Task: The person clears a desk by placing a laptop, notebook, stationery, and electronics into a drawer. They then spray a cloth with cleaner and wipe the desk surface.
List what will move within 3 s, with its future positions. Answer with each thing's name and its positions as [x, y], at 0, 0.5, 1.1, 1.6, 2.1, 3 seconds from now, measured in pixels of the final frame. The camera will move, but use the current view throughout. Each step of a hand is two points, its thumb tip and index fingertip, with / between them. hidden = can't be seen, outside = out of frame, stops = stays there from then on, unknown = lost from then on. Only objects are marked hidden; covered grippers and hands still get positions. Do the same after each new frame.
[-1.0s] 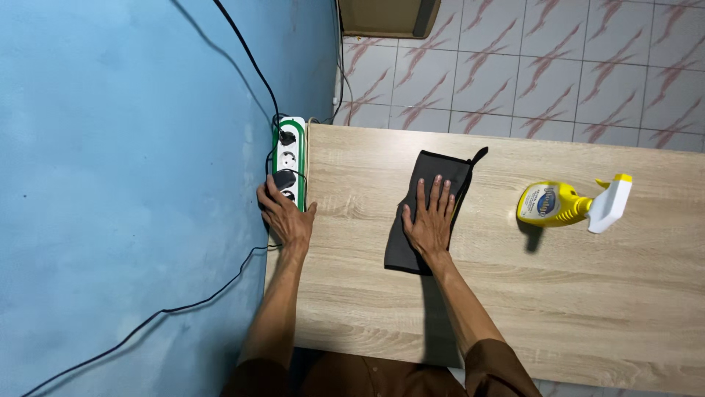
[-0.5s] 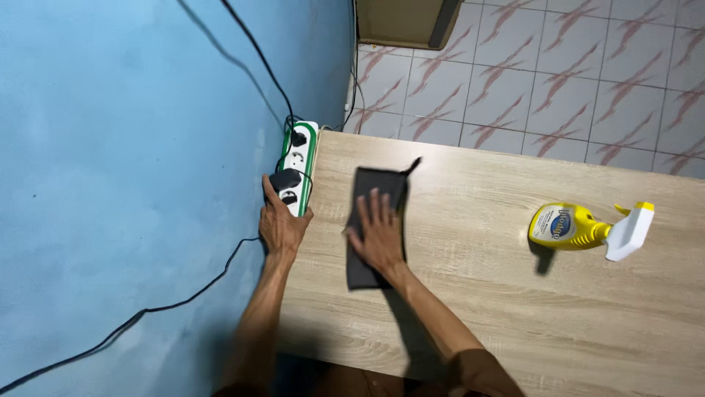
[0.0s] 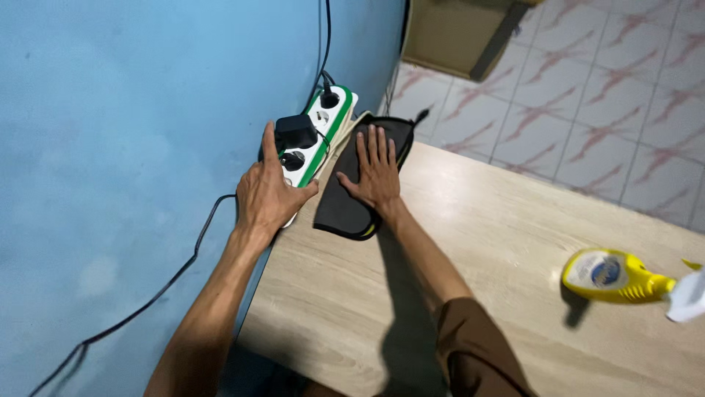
dark gray cleaning cloth: [365, 176] [338, 177] [330, 171] [336, 169] [340, 168] [319, 233]
left hand: [314, 186]/[265, 120] [314, 174]/[268, 111] [303, 192]/[256, 131] [305, 193]/[258, 131] [307, 195]/[260, 136] [308, 195]/[260, 137]
right hand: [338, 177]/[362, 135] [314, 181]/[329, 140] [300, 172]/[318, 137] [307, 170]/[326, 132] [311, 164]/[328, 125] [294, 248]/[302, 200]

